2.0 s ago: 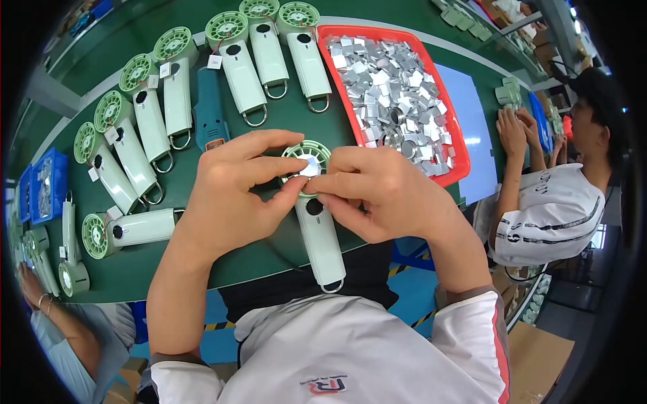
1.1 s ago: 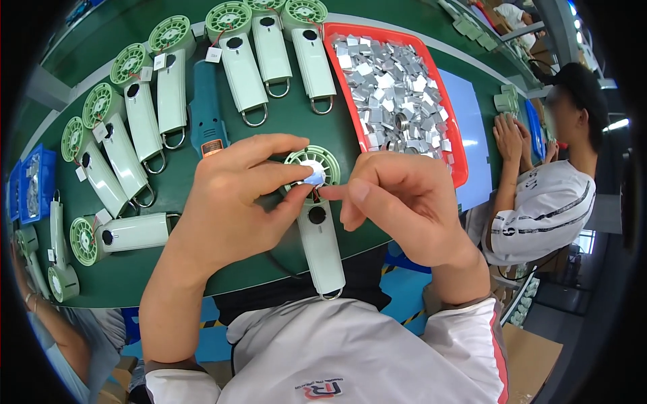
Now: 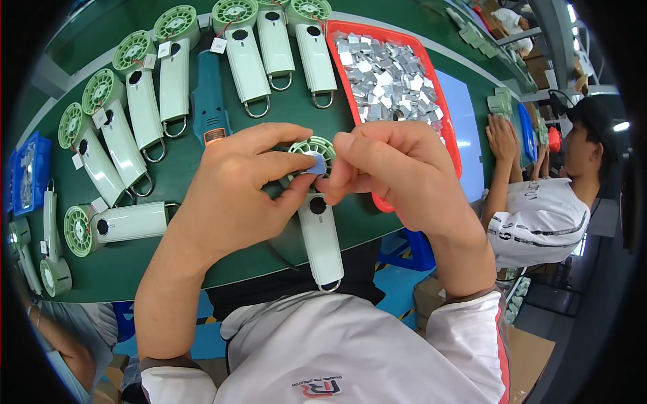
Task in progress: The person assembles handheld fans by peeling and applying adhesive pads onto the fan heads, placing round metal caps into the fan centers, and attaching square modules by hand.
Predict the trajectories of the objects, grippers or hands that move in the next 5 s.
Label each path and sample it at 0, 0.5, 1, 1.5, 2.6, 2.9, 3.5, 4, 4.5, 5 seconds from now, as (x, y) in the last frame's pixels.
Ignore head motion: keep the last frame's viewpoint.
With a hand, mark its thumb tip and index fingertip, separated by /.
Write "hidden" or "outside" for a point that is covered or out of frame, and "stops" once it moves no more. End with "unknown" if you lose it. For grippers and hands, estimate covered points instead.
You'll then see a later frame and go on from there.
left hand: (297, 180)/(312, 158) (302, 176)/(316, 154) (297, 173)/(312, 151) (295, 173)/(309, 154) (296, 167)/(312, 152) (298, 164)/(311, 150) (298, 168)/(316, 155) (297, 166)/(310, 151) (287, 169)/(304, 156) (285, 170)/(299, 156)
right hand: (340, 133)/(332, 178) (352, 178)/(348, 174) (333, 175)/(336, 170) (324, 176)/(329, 169) (329, 178)/(338, 167) (328, 176)/(338, 166) (328, 164)/(334, 151) (320, 162)/(317, 148) (318, 175)/(317, 142) (317, 175)/(318, 151)

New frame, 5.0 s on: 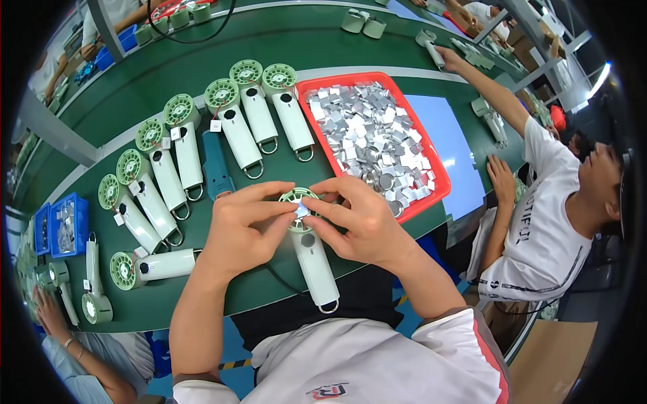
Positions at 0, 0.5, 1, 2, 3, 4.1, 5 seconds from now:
left hand: (285, 218)/(293, 206) (283, 221)/(287, 197) (313, 224)/(308, 194) (303, 228)/(298, 177) (298, 229)/(292, 193) (317, 206)/(321, 168) (293, 199)/(291, 163)
right hand: (311, 218)/(305, 200) (308, 214)/(303, 202) (326, 198)/(322, 190) (329, 198)/(322, 186) (324, 178)/(317, 171) (54, 228)/(54, 227) (45, 228)/(46, 215)

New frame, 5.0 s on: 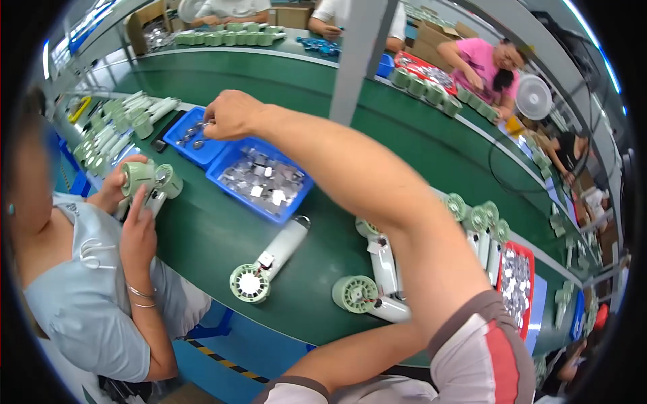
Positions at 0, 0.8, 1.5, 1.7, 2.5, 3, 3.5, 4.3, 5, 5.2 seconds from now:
round metal cap: hidden (495, 304) (478, 314) (477, 313) (475, 315) stops
left hand: (478, 311)/(490, 291) (458, 328)/(484, 293) (454, 327)/(484, 290) (454, 327)/(483, 291) (456, 327)/(485, 292) (457, 327)/(482, 294) (457, 326)/(476, 300) (462, 326)/(477, 308) (458, 317)/(470, 303) (459, 317)/(471, 305)
right hand: (209, 132)/(217, 121) (491, 313)/(497, 294) (474, 322)/(484, 306) (474, 322)/(483, 306) (472, 323)/(480, 309) (479, 320)/(483, 306) (474, 321)/(480, 307) stops

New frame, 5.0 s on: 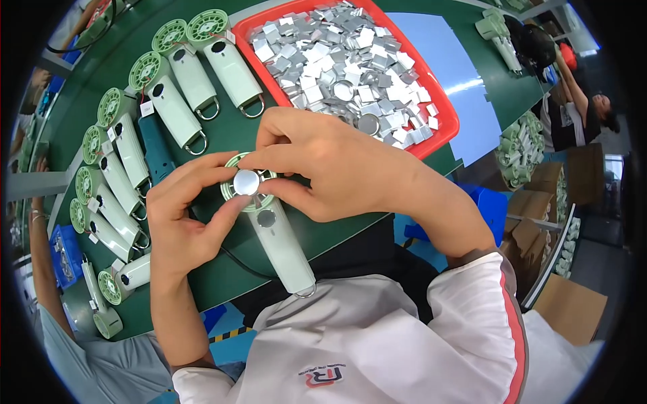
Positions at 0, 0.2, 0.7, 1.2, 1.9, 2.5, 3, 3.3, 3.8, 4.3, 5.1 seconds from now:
round metal cap: (247, 182) (248, 182) (251, 180) (256, 179) (263, 189) (263, 191) (265, 190) (266, 192) (258, 181) (250, 180) (247, 180)
left hand: (241, 200)/(233, 169) (242, 199)/(236, 170) (242, 196)/(239, 169) (243, 204)/(242, 166) (259, 211)/(250, 186) (256, 212)/(250, 187) (259, 213)/(249, 189) (260, 214)/(250, 191) (231, 199)/(242, 175) (239, 192)/(240, 166) (234, 194)/(238, 168)
right hand: (269, 185)/(243, 168) (265, 187)/(241, 169) (275, 177)/(245, 172) (275, 188)/(245, 170) (282, 200)/(252, 171) (287, 204)/(257, 172) (289, 203)/(259, 173) (287, 202)/(260, 175) (279, 184)/(255, 166) (274, 163)/(249, 163) (263, 185)/(246, 166)

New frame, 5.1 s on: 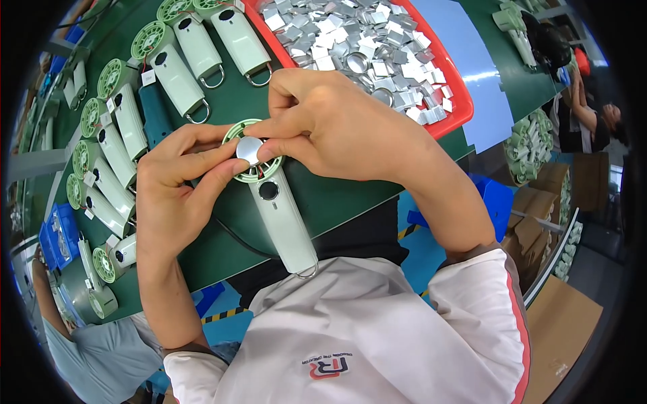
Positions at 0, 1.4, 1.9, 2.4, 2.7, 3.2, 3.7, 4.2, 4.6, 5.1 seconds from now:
left hand: (236, 166)/(241, 138) (244, 164)/(245, 141) (245, 163)/(247, 143) (234, 165)/(246, 142) (248, 165)/(249, 140) (257, 160)/(252, 136) (252, 161)/(246, 135) (247, 161)/(242, 135) (243, 160)/(243, 138) (240, 160)/(236, 110)
right hand: (267, 157)/(250, 136) (273, 148)/(249, 142) (264, 144)/(286, 135) (277, 141)/(261, 139) (277, 143)/(258, 140) (281, 136)/(256, 141) (289, 134)/(250, 138) (289, 180)/(283, 137) (263, 268)/(302, 194) (282, 247)/(305, 190)

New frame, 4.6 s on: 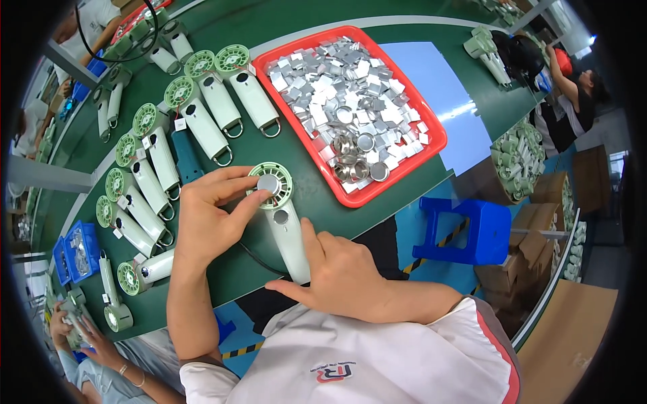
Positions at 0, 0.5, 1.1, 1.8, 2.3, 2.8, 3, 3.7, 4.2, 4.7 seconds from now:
mint green handheld fan: (283, 224) (288, 221) (299, 225) (293, 227) (287, 227) (292, 224) (291, 224) (291, 224) (292, 225) (285, 228)
round metal cap: (268, 185) (274, 184) (283, 190) (278, 192) (273, 193) (279, 187) (277, 186) (280, 186) (280, 189) (268, 190)
left hand: (260, 195)/(259, 178) (257, 195)/(253, 155) (285, 214)/(267, 167) (272, 210)/(266, 182) (267, 211)/(261, 180) (267, 209)/(266, 176) (272, 209)/(270, 177) (272, 208)/(273, 178) (270, 208)/(273, 180) (256, 209)/(261, 183)
right hand: (276, 286)/(308, 222) (293, 269)/(310, 219) (306, 272)/(318, 220) (297, 272)/(312, 222) (292, 273)/(310, 223) (314, 223)/(304, 190) (293, 194)/(273, 173) (291, 194)/(274, 174) (292, 196)/(276, 177) (276, 207)/(271, 187)

